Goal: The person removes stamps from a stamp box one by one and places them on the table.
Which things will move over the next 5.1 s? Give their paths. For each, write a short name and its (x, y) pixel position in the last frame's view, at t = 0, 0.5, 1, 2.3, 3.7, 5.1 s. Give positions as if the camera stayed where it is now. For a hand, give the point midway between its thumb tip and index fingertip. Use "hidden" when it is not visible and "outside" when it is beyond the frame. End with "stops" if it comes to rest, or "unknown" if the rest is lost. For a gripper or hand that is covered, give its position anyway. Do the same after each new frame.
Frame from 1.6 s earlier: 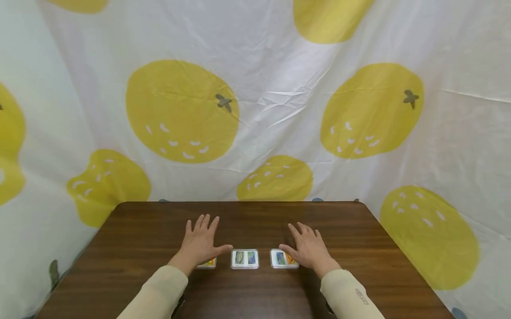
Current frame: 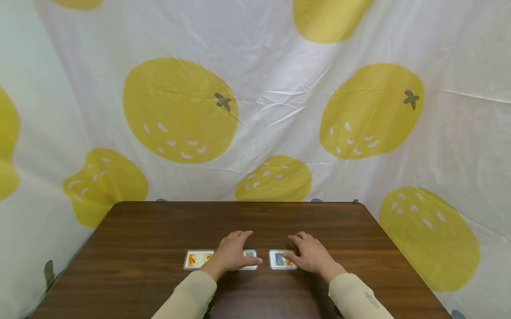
left hand: (260, 241) (268, 244) (274, 248) (275, 254) stops
right hand: (287, 240) (286, 242) (284, 246) (286, 253) stops

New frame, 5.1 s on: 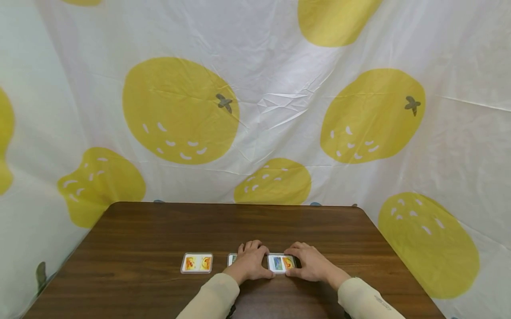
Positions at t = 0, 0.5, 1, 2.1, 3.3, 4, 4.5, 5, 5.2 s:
clear plastic box lid: (282, 262) (283, 261) (289, 258) (310, 260) (315, 263) stops
right hand: (285, 256) (287, 255) (293, 252) (313, 254) (318, 257) (316, 252) (305, 246) (297, 240) (295, 243)

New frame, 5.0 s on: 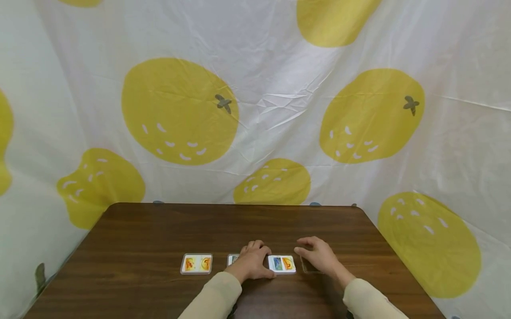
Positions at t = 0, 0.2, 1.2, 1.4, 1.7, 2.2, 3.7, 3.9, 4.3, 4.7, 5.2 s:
orange and yellow stamp: (287, 263) (287, 263) (287, 263) (288, 263) (288, 263) (290, 261) (295, 257) (296, 261) (296, 270) (300, 277) (299, 279)
right hand: (297, 240) (295, 243) (292, 252) (292, 253) (293, 253) (294, 252) (299, 247) (300, 251) (300, 259) (304, 265) (303, 268)

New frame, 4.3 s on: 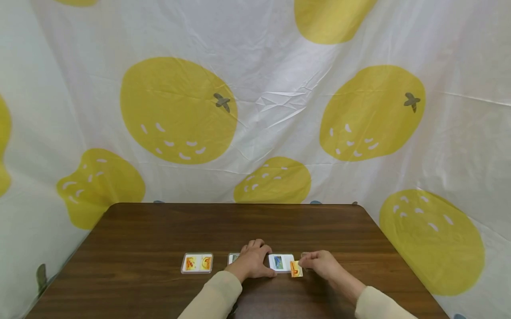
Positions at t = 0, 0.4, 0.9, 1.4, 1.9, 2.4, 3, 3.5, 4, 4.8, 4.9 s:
orange and yellow stamp: (296, 269) (301, 276) (300, 278) (302, 288) (299, 285) stops
right hand: (301, 257) (305, 264) (304, 267) (305, 275) (303, 273) (302, 272) (303, 270) (298, 257) (293, 243) (284, 244) (283, 245)

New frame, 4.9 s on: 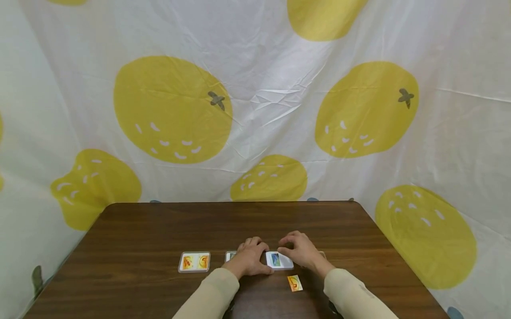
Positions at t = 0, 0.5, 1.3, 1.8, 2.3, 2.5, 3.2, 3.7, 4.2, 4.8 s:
blue and green stamp: (275, 260) (275, 260) (277, 259) (278, 259) (279, 259) (279, 258) (279, 255) (276, 249) (278, 247) (279, 252)

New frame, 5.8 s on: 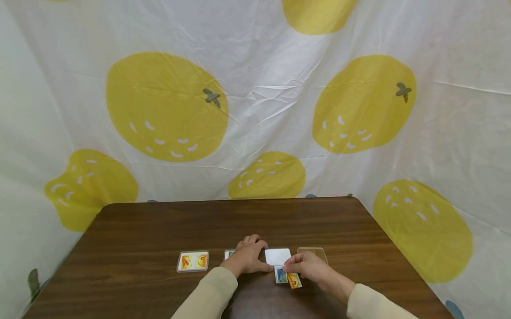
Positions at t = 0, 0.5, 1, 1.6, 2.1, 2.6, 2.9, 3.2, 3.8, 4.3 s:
left hand: (273, 253) (273, 253) (273, 253) (273, 253) (272, 252) (273, 248) (280, 244) (283, 244) (281, 246) (278, 245)
right hand: (285, 263) (285, 269) (286, 266) (286, 265) (288, 260) (300, 250) (312, 244) (318, 244) (318, 251) (317, 251)

